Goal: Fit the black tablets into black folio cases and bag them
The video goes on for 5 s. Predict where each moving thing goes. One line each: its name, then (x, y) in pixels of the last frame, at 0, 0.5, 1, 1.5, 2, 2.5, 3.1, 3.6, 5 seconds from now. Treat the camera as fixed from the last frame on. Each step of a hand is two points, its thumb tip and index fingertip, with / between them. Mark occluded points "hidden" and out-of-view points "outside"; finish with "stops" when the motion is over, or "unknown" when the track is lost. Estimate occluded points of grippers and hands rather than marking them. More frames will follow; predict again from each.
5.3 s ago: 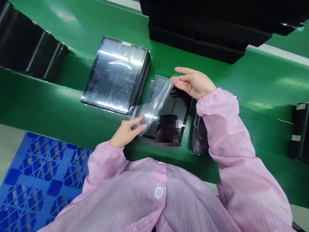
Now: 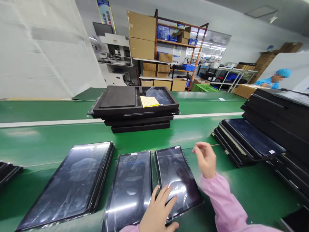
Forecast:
black tablet: (177, 179) (177, 179) (177, 179) (177, 179) (177, 179) (176, 179) (176, 179) (154, 186) (134, 185)
clear plastic film: (177, 179) (175, 177) (165, 178) (166, 173) (174, 181) (178, 179) (179, 176) (158, 183) (139, 182)
left hand: (172, 220)/(177, 197) (171, 204)/(172, 212) (158, 211)/(160, 218) (158, 205)/(156, 182) (160, 207)/(160, 188) (162, 194)/(162, 188) (167, 194)/(164, 184) (139, 199)/(140, 186) (122, 185)/(124, 172)
right hand: (190, 145)/(190, 142) (188, 168)/(186, 162) (194, 187)/(190, 185) (172, 196)/(161, 186) (193, 188)/(189, 186) (186, 181)/(189, 179) (188, 176)/(193, 174) unknown

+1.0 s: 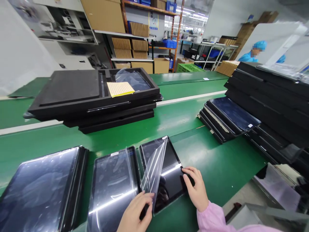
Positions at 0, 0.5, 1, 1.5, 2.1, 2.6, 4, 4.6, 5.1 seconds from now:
black tablet: (163, 173) (163, 173) (163, 173) (165, 170) (164, 172) (140, 187) (115, 191) (117, 192) (80, 211)
black tablet: (113, 190) (113, 190) (113, 190) (113, 190) (113, 190) (113, 190) (120, 196) (123, 172) (104, 185)
clear plastic film: (154, 171) (153, 168) (163, 172) (167, 167) (168, 166) (146, 178) (124, 182) (127, 180) (107, 185)
left hand: (149, 204)/(153, 208) (149, 196)/(144, 177) (152, 197)/(150, 180) (153, 186)/(152, 180) (156, 186)/(153, 176) (125, 202)/(125, 187) (99, 197)/(103, 178) (100, 206)/(100, 189) unknown
right hand: (183, 174)/(179, 171) (161, 189)/(148, 182) (181, 176)/(178, 175) (176, 168)/(179, 164) (176, 165)/(181, 161) unknown

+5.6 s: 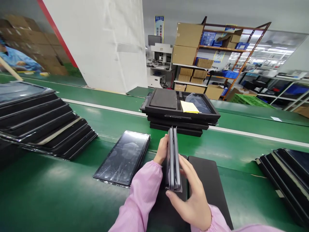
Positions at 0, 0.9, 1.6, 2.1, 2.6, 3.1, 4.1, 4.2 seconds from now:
black tablet: (171, 160) (175, 168) (176, 175) (177, 177) (177, 178) (179, 179) (180, 186) (179, 186)
black tablet: (177, 159) (185, 170) (185, 179) (188, 181) (189, 183) (193, 186) (195, 196) (195, 196)
clear plastic film: (169, 160) (172, 167) (173, 175) (174, 176) (174, 177) (175, 179) (176, 185) (176, 186)
left hand: (167, 131)/(171, 143) (169, 134)/(171, 145) (171, 137)/(173, 148) (173, 138)/(174, 149) (173, 139)/(173, 150) (174, 140)/(173, 152) stops
right hand: (168, 187)/(177, 157) (182, 198)/(179, 176) (182, 212)/(183, 174) (181, 215)/(194, 165) (181, 217)/(195, 166) (181, 216)/(187, 167) (184, 206)/(186, 170) (184, 207)/(187, 168)

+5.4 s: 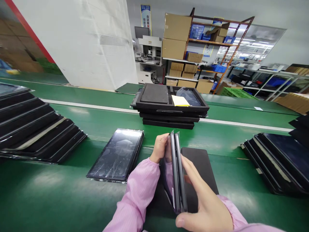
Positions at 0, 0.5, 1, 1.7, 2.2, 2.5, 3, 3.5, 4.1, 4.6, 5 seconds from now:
black tablet: (172, 172) (174, 183) (174, 188) (175, 173) (175, 173) (175, 175) (175, 174) (175, 174) (173, 179) (186, 186) (185, 169)
black tablet: (181, 172) (183, 183) (185, 188) (184, 174) (184, 174) (184, 175) (185, 175) (184, 174) (182, 179) (201, 184) (206, 168)
clear plastic film: (169, 172) (170, 183) (171, 188) (171, 173) (172, 173) (172, 175) (172, 174) (172, 173) (170, 179) (185, 185) (184, 168)
left hand: (167, 134)/(167, 145) (169, 141)/(170, 150) (172, 146)/(175, 154) (169, 135)/(170, 145) (169, 135)/(171, 145) (170, 135)/(171, 146) (171, 136)/(169, 145) (170, 135)/(170, 145) (170, 138)/(170, 148) (180, 142)/(185, 150) (163, 127)/(165, 128)
right hand: (171, 218)/(174, 155) (183, 194)/(179, 165) (182, 202)/(180, 173) (185, 169)/(178, 152) (184, 168)/(177, 152) (185, 171)/(179, 153) (181, 186)/(180, 152) (178, 196)/(178, 152) (177, 211)/(175, 155) (190, 181)/(184, 157) (199, 166)/(203, 145)

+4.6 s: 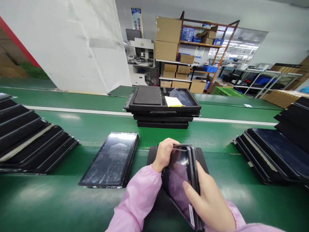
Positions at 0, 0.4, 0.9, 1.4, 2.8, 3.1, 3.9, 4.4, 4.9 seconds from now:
black tablet: (180, 184) (179, 167) (162, 173) (173, 157) (172, 148) (173, 147) (176, 148) (175, 147) (173, 148)
black tablet: (195, 180) (199, 165) (169, 173) (187, 157) (186, 147) (187, 144) (190, 148) (190, 145) (186, 147)
clear plastic film: (179, 184) (178, 167) (160, 173) (172, 157) (172, 148) (173, 147) (176, 148) (175, 147) (173, 148)
left hand: (172, 142)/(179, 149) (157, 128)/(160, 129) unknown
right hand: (184, 178)/(178, 156) (192, 164)/(195, 143) (163, 177)/(167, 151) (185, 150)/(179, 141) (190, 151)/(181, 136) (189, 142)/(183, 136) (192, 152)/(185, 139) (195, 158)/(187, 137) (189, 154)/(182, 138)

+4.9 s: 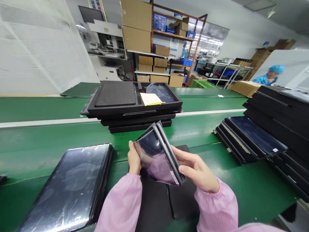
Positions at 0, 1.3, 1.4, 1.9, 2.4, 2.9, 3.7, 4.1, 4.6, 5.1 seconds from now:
black tablet: (156, 155) (156, 155) (156, 157) (157, 168) (157, 185) (130, 182) (131, 182) (131, 186) (133, 186) (133, 189)
black tablet: (171, 151) (171, 150) (170, 152) (173, 165) (175, 182) (138, 176) (138, 177) (137, 180) (140, 180) (140, 183)
clear plastic film: (156, 155) (156, 155) (156, 157) (156, 168) (155, 185) (128, 183) (128, 184) (129, 187) (131, 187) (130, 190)
right hand: (176, 167)/(166, 145) (176, 170)/(165, 144) (176, 174)/(165, 147) (177, 183)/(171, 162) (168, 187)/(167, 176) (154, 225)/(133, 192) outside/(134, 189) (156, 222)/(133, 199) (158, 219)/(133, 200) (155, 217)/(136, 205)

